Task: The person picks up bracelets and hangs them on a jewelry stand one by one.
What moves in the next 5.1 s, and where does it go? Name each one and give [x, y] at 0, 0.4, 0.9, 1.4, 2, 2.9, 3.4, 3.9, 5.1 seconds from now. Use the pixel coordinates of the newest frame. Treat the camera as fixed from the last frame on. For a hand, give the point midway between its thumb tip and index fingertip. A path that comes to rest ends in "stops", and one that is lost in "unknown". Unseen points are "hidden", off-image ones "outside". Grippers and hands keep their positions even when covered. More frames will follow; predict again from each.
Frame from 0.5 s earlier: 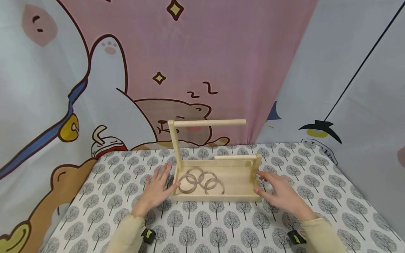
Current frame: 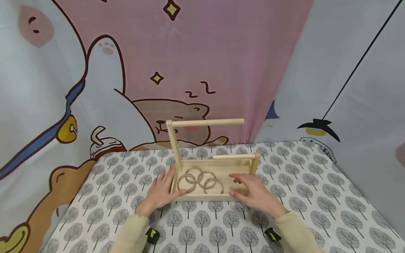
translucent pink bracelet: [213, 186] [213, 186] [213, 186] [212, 186] [208, 183] [207, 182] [206, 179] [202, 179] [212, 152]
right hand: [234, 184] [220, 184] [216, 182] [211, 182] [206, 184] [207, 191] [204, 183] [200, 179] [213, 152]

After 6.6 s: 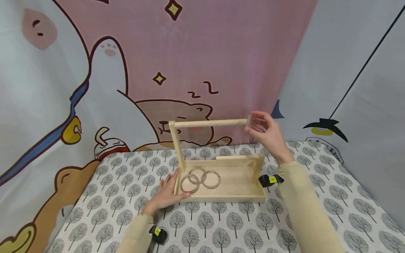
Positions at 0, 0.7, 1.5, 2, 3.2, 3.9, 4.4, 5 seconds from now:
translucent pink bracelet: [254, 124] [238, 117] [221, 120] [205, 123] [198, 127] stops
right hand: [253, 121] [238, 115] [222, 118] [207, 123] [203, 124] [216, 127] [217, 151] [212, 171]

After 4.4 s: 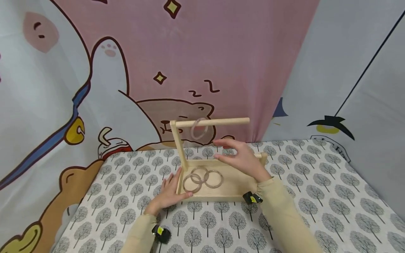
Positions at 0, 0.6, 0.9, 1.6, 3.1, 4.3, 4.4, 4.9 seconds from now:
translucent pink bracelet: [192, 183] [192, 183] [192, 183] [192, 183] [191, 182] [191, 177] [191, 176] [188, 174]
right hand: [218, 150] [213, 171] [207, 181] [196, 183] [193, 182] [193, 177] [193, 177] [189, 176]

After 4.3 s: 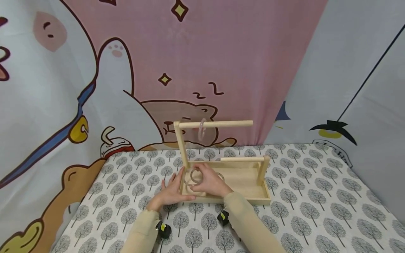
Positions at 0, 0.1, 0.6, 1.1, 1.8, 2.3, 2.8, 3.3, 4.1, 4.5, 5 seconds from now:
translucent pink bracelet: [193, 178] [193, 177] [190, 175] [189, 171] [210, 154] [232, 149] [258, 141] [260, 129] [240, 130] [235, 130] [232, 130]
right hand: [195, 178] [195, 178] [191, 177] [191, 171] [213, 156] [235, 148] [260, 139] [262, 128] [246, 128] [239, 132] [238, 133]

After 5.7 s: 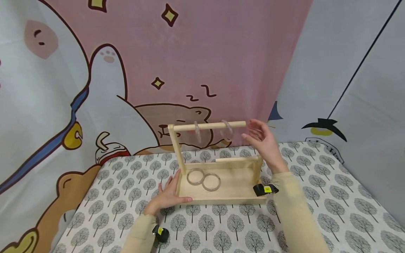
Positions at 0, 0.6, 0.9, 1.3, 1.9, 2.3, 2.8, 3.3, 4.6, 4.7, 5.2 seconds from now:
right hand: [252, 128] [247, 134] [240, 142] [237, 154] [254, 173] [262, 183] [261, 186] [258, 183] stops

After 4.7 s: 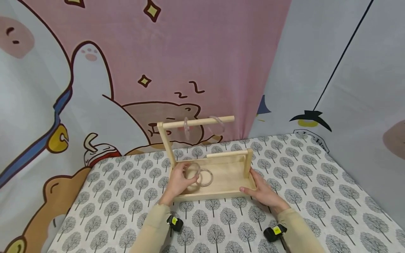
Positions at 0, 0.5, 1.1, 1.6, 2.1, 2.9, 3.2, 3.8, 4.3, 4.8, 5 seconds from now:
translucent pink bracelet: [192, 171] [191, 170] [192, 167] [196, 158] [205, 158] [213, 155] [219, 154] [230, 155] [231, 158] stops
left hand: [199, 170] [198, 169] [199, 166] [203, 162] [213, 159] [221, 155] [227, 153] [235, 153] [232, 154] [218, 154] [212, 158]

